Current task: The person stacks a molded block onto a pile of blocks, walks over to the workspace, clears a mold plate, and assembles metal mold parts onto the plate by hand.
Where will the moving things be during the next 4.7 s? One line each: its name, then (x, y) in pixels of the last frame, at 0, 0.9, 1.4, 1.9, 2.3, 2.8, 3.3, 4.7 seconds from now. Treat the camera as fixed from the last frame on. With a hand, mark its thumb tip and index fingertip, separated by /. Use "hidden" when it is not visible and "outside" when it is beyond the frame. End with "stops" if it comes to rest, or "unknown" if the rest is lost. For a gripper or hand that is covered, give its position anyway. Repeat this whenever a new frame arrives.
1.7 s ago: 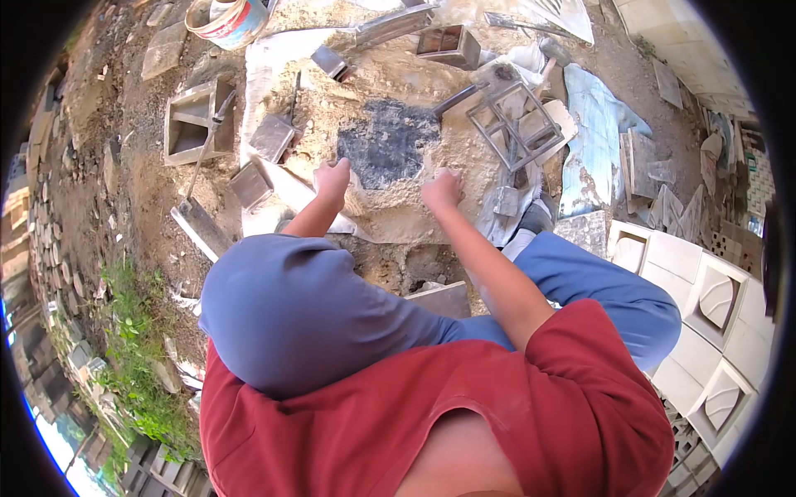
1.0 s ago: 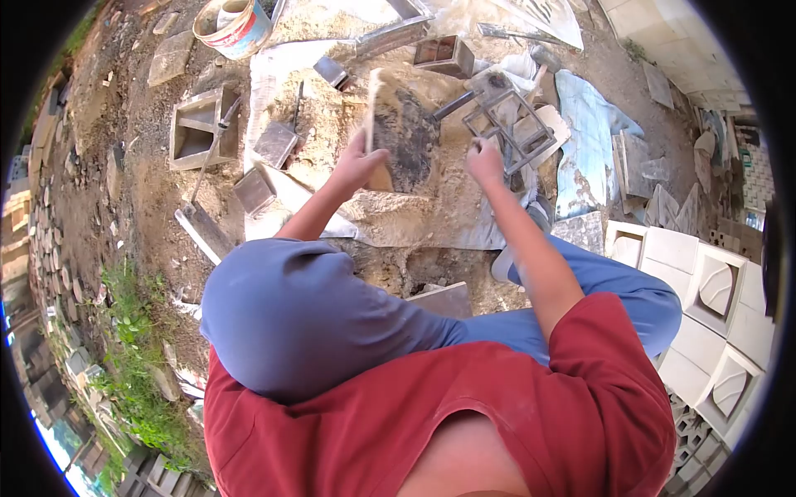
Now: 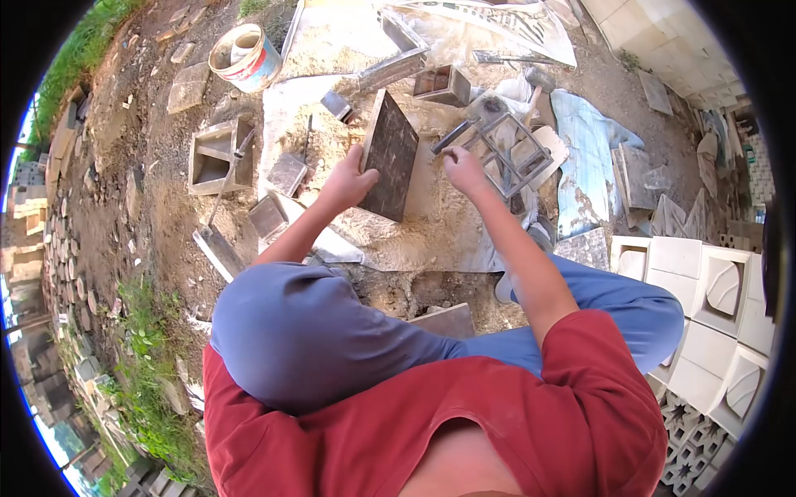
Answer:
dark square base plate: (391, 155) (390, 183) (390, 175) stops
metal grid frame: (507, 155) (507, 155) (507, 155) (507, 155) (507, 153) (525, 147) (396, 165) (381, 179)
left hand: (372, 172)/(362, 161) (396, 183)/(377, 155) (430, 205)/(439, 178) (386, 212)/(384, 182) (390, 223)/(397, 178) (384, 199)/(363, 167) (343, 188)/(345, 178) (317, 181)/(319, 170)
right hand: (446, 157)/(445, 152) (453, 189)/(460, 171) (440, 156)/(436, 137) (487, 152)/(492, 140) (496, 157)/(503, 153) (525, 141)/(528, 140) (398, 179)/(393, 172) (393, 180)/(395, 176)

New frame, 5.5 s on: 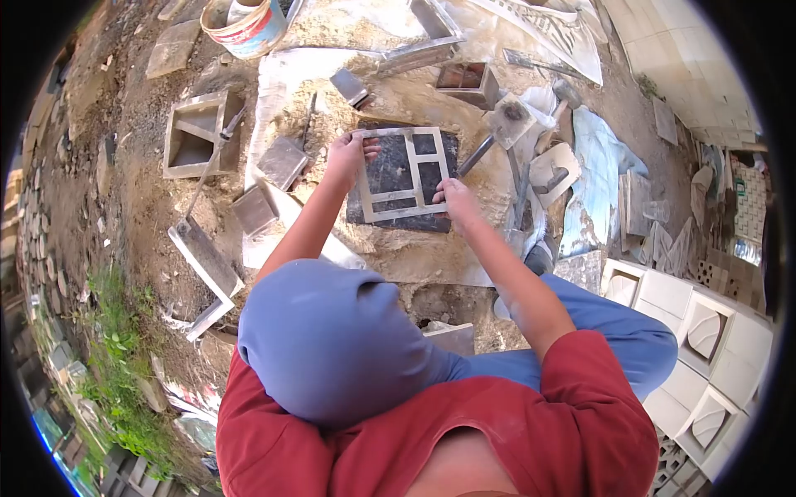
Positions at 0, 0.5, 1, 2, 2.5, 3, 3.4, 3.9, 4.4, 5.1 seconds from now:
metal grid frame: (403, 174) (406, 175) (402, 180) (398, 175) (398, 175) (398, 175) (404, 182) (404, 179) (432, 163) (444, 161)
medium rectangular metal insert: (282, 163) (282, 163) (282, 163) (307, 176) (317, 180) (313, 176) (317, 163) (330, 162) (344, 157) (379, 153)
left hand: (359, 131)/(368, 134) (372, 145)/(363, 130) (369, 178)/(361, 173) (310, 182)/(287, 166) (323, 197)/(300, 178) (317, 193)/(293, 175) (323, 181)/(296, 166) (339, 179)/(318, 168) (352, 175)/(333, 161) (385, 173)/(363, 162)
right hand: (446, 179)/(438, 188) (438, 200)/(450, 202) (433, 200)/(448, 197) (348, 186)/(347, 168) (320, 209)/(308, 173) (352, 164)/(357, 131) (397, 174)/(412, 156) (410, 185)/(428, 178) (439, 169)/(453, 167) (462, 176)/(462, 170)

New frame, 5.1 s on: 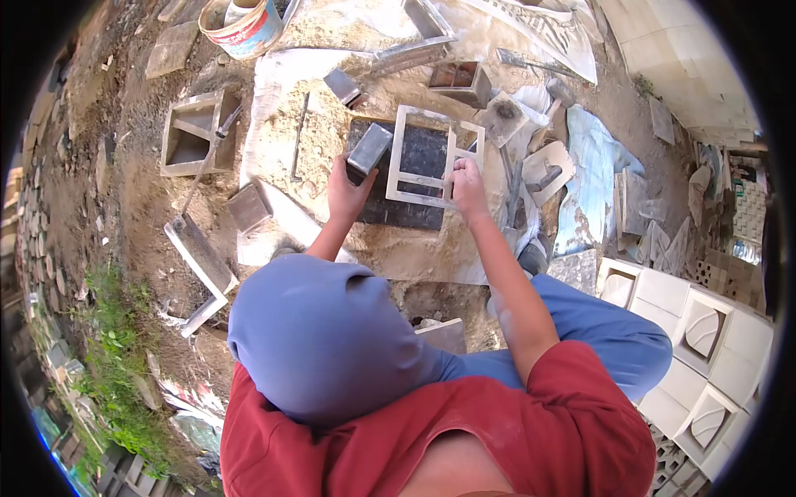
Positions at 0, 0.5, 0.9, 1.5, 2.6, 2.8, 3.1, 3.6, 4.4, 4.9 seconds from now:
metal grid frame: (434, 158) (411, 159) (364, 138) (347, 142) (380, 156) (380, 157) (378, 162) (377, 163) (400, 168) (399, 170)
medium rectangular metal insert: (369, 150) (372, 150) (372, 150) (375, 154) (408, 170) (408, 170) (406, 171) (407, 170) (431, 180) (431, 185)
left hand: (375, 170)/(354, 160) (340, 174)/(344, 161) (303, 136)/(323, 149) (293, 140)/(308, 151) (333, 150)/(345, 162) (333, 153)/(345, 164) (338, 160)/(329, 152) (347, 166)/(336, 161) (362, 178)/(362, 150) (389, 202)/(380, 183)
right hand: (452, 173)/(453, 167) (426, 182)/(426, 167) (390, 159)/(384, 146) (368, 174)/(382, 139) (427, 168)/(426, 168) (425, 170)/(426, 168) (429, 180)/(427, 176) (402, 197)/(415, 148) (422, 206)/(444, 159) (424, 210)/(447, 161)

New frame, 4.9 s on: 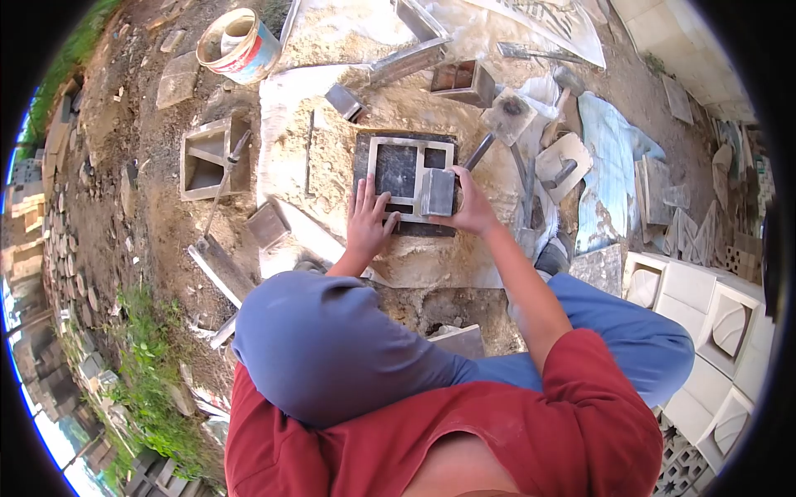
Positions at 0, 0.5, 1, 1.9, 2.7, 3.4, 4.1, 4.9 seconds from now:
thin flat metal insert: (267, 224) (267, 224) (266, 223) (348, 192) (277, 194) (336, 192) stops
left hand: (398, 212)/(388, 194) (336, 194)/(333, 181) (282, 219)/(245, 216) (361, 218)/(330, 167) (291, 210)/(251, 185) (342, 198)/(329, 185) (337, 204)/(333, 196) (341, 200)/(337, 192)
right hand: (432, 219)/(451, 167) (392, 147)/(401, 133) (318, 180)/(323, 170) (350, 195)/(349, 179) (317, 192)/(325, 194) (389, 190)/(394, 180) (449, 194)/(445, 202) (448, 182)/(449, 187)

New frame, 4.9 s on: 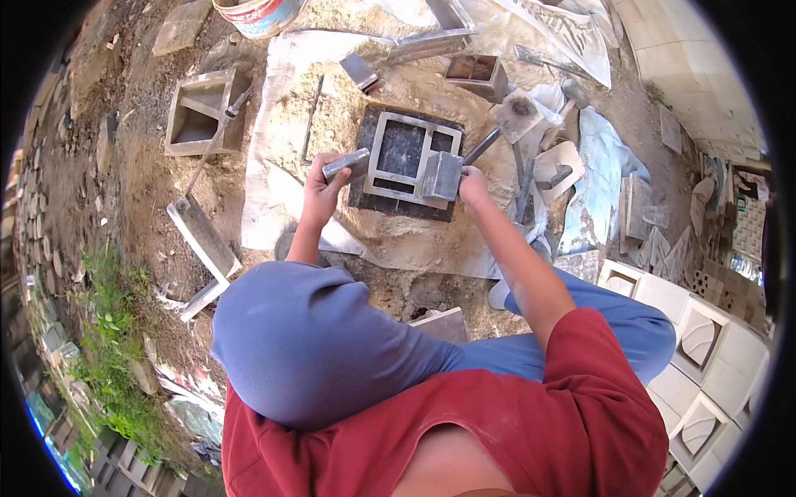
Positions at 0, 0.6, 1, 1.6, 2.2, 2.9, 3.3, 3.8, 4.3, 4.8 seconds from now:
metal grid frame: (413, 160) (413, 159) (418, 157) (449, 143) (433, 149) (426, 154) (422, 158) (414, 163) stops
medium rectangular metal insert: (442, 175) (442, 171) (450, 172) (489, 169) (469, 172) (460, 172) (454, 174) (443, 177) (441, 175) (443, 183)
thin flat metal insert: (346, 164) (344, 165) (335, 162) (388, 170) (404, 181) (409, 182) (406, 184) (393, 186) stops
left hand: (348, 169)/(344, 161) (346, 168)/(341, 161) (336, 166)/(333, 156) (396, 177)/(396, 167) (394, 186)/(399, 171) (362, 165)/(367, 151) (390, 192)/(394, 177) (385, 194)/(384, 179) (378, 197)/(382, 181) (362, 173)/(379, 162)
right hand: (450, 168)/(451, 173) (422, 169)/(435, 174) (440, 171)/(445, 183) (486, 160)/(484, 169) (460, 169)/(462, 176) (451, 169)/(457, 183) (443, 171)/(446, 179) (428, 174)/(440, 178) (429, 177)/(452, 176) (479, 127)/(482, 132)

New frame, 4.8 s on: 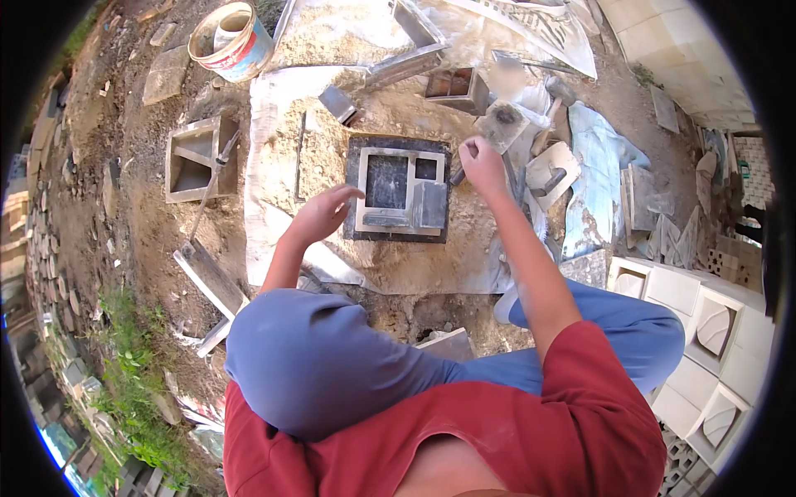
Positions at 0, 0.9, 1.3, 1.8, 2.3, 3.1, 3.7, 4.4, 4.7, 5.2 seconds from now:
large hollow metal box insert: (456, 89) (453, 88) (477, 86) (376, 111) (371, 151) (378, 179) (372, 182) stops
left hand: (348, 208)/(363, 196) (383, 139)/(379, 135) (371, 126)/(368, 117) (338, 125)/(352, 120) (345, 155)/(351, 157) (337, 175)/(338, 172) (348, 194)/(356, 193) stops
right hand: (461, 145)/(465, 150) (460, 88)/(485, 87) (496, 94)/(486, 91) (404, 112)/(391, 124) (382, 120)/(382, 125) (373, 185)/(376, 164) (386, 205)/(391, 188) (386, 210)/(387, 191) (391, 202)/(385, 176) (385, 206)/(383, 179)

